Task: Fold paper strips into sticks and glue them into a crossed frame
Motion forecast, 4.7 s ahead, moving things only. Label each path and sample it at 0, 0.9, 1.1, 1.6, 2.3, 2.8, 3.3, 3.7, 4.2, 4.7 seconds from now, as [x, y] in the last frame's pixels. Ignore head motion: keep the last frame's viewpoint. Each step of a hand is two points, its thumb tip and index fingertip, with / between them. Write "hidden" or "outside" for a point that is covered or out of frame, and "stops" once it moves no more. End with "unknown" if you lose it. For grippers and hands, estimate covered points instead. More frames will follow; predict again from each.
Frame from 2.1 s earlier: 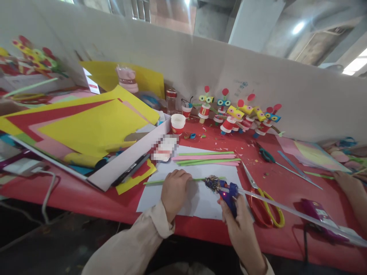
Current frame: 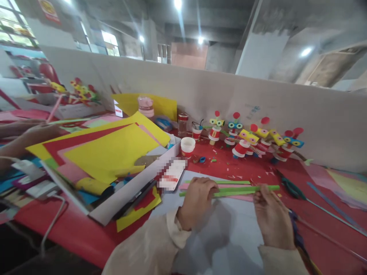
green paper strip: [231, 192] hidden hidden hidden hidden hidden hidden [236, 167] [273, 173] [251, 165]
bunch of pink and green paper strips: [224, 186] [221, 182] [225, 177] [256, 168] [222, 175] [222, 183] [217, 181] stops
left hand: [214, 189]/[217, 192] [202, 190]/[205, 190] [205, 190]/[210, 190] [226, 202]/[231, 196] [195, 181]/[199, 176] [205, 184]/[210, 184] [201, 178]/[207, 179] [202, 174]/[206, 175] [219, 188]/[222, 191] [226, 198]/[225, 186]
right hand: [264, 188]/[264, 191] [205, 209]/[208, 224] [215, 196]/[213, 208] [222, 184]/[226, 170] [226, 179]/[222, 185] [228, 190]/[225, 181] [238, 181]/[239, 177] [231, 184]/[234, 183] [233, 177]/[231, 187] [237, 176]/[235, 187]

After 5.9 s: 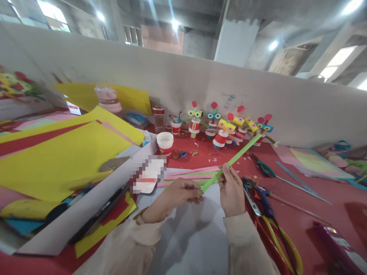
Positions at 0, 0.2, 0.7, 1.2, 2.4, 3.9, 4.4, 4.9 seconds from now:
green paper strip: [231, 163] [226, 147] [282, 142] [276, 143] [249, 139] [320, 183] [275, 150] [241, 125]
pink paper strip: hidden hidden hidden hidden [201, 160] [310, 207] [287, 197] [265, 187]
bunch of pink and green paper strips: [194, 175] [194, 175] [202, 176] [204, 174] [202, 174] [204, 175] [202, 175] [199, 173]
left hand: [204, 193]/[202, 197] [200, 184]/[202, 187] [185, 185]/[188, 187] [186, 176]/[190, 179] [187, 173]/[189, 173] [186, 188]/[194, 185] [186, 186]/[193, 184] [209, 192]/[211, 182]
right hand: [225, 166]/[222, 170] [206, 171]/[204, 177] [228, 165]/[228, 167] [228, 169]/[225, 173] [213, 172]/[210, 179] [295, 179]/[289, 183] unknown

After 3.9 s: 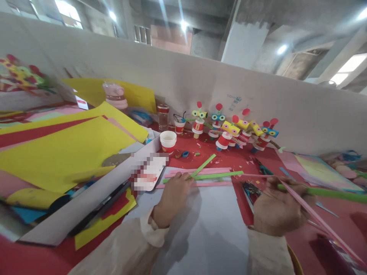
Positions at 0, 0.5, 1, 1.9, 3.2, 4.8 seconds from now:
blue hot glue gun: [265, 201] [265, 201] [265, 201] [265, 201] [265, 201] [241, 225]
green paper strip: [330, 194] [282, 156] [247, 128] [246, 148] [227, 148] [191, 183]
pink paper strip: [318, 218] [294, 206] [270, 194] [173, 147] [160, 156] [187, 167]
left hand: [187, 188]/[195, 186] [187, 186]/[194, 185] [210, 195]/[212, 184] [199, 174]/[195, 179] [206, 187]/[202, 189] [196, 208]/[198, 208]

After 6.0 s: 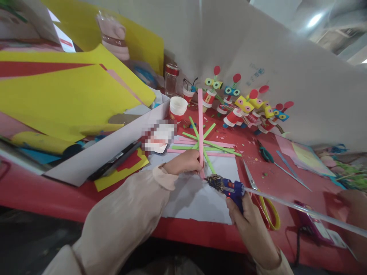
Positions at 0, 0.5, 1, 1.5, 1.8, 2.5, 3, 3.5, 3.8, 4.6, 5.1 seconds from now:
blue hot glue gun: [231, 189] [258, 167] [258, 170] stops
green paper strip: [202, 148] [202, 148] [202, 143] [259, 110] [237, 134] [238, 131] [254, 129] [245, 127] [236, 133] [240, 129] [240, 129]
pink paper strip: [201, 134] [195, 129] [132, 107] [163, 115] [177, 122] [180, 125] [174, 124] [178, 125] [177, 123] [181, 123] [181, 125]
left hand: [204, 171]/[204, 171] [205, 164]/[205, 164] [197, 130]/[195, 130] [205, 137]/[203, 140] [215, 146]/[211, 148] [214, 146]/[212, 149] [209, 147]/[205, 152] [209, 149]/[206, 152] [210, 148]/[208, 152] [216, 150]/[211, 150] [216, 154]/[210, 152]
right hand: [227, 200]/[229, 195] [253, 171]/[249, 176] [214, 169]/[216, 169] [230, 143]/[226, 148] [225, 146]/[223, 148] [222, 146]/[220, 149] [231, 146]/[227, 148] [224, 147]/[221, 150] stops

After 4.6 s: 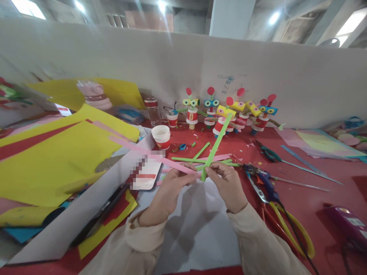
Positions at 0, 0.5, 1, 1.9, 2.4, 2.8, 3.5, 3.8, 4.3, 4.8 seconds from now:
green paper strip: [216, 146] [216, 146] [212, 151] [206, 148] [205, 148] [205, 149] [204, 150] [204, 149] [195, 147] [169, 153]
pink paper strip: [156, 157] [157, 158] [156, 160] [152, 163] [151, 165] [147, 165] [120, 182] [263, 225] [267, 182] [235, 137]
left hand: [200, 174]/[196, 174] [202, 177]/[197, 176] [200, 179]/[194, 177] [197, 176]/[193, 177] [198, 175]/[194, 177] [195, 182]/[195, 177] [200, 178]/[199, 176] [201, 178]/[197, 174] [201, 174]/[200, 170] [201, 177]/[199, 171]
right hand: [207, 169]/[206, 173] [207, 169]/[206, 174] [205, 169]/[203, 174] [200, 175]/[199, 179] [198, 177]/[199, 178] [199, 175]/[202, 178] [198, 178]/[202, 180] [197, 179]/[198, 180] [199, 175]/[196, 172] [201, 173]/[200, 177]

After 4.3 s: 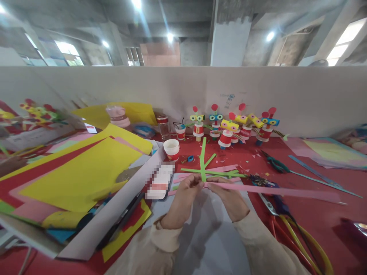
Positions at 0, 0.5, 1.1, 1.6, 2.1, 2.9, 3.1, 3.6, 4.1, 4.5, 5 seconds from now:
green paper strip: [202, 159] [180, 164] [163, 165] [167, 170] [162, 174] [160, 178] [163, 178] [167, 176] [169, 174] [162, 174] [170, 175]
pink paper strip: [270, 191] [237, 150] [232, 134] [224, 138] [204, 136] [200, 132] [198, 125] [212, 128] [216, 139] [208, 142] [214, 143]
left hand: [208, 183]/[207, 180] [208, 187]/[206, 181] [208, 183]/[202, 177] [207, 183]/[204, 182] [202, 179]/[199, 179] [203, 179]/[200, 178] [205, 181]/[202, 179] [209, 184]/[205, 183] [207, 182]/[206, 184] [203, 181]/[200, 181] [207, 182]/[204, 185]
right hand: [207, 185]/[204, 182] [208, 183]/[208, 187] [208, 184]/[206, 183] [208, 185]/[206, 184] [220, 176]/[218, 179] [219, 176]/[216, 188] [211, 184]/[211, 176] [210, 183]/[208, 183] [212, 181]/[211, 186] [214, 181]/[213, 177] [209, 183]/[208, 184]

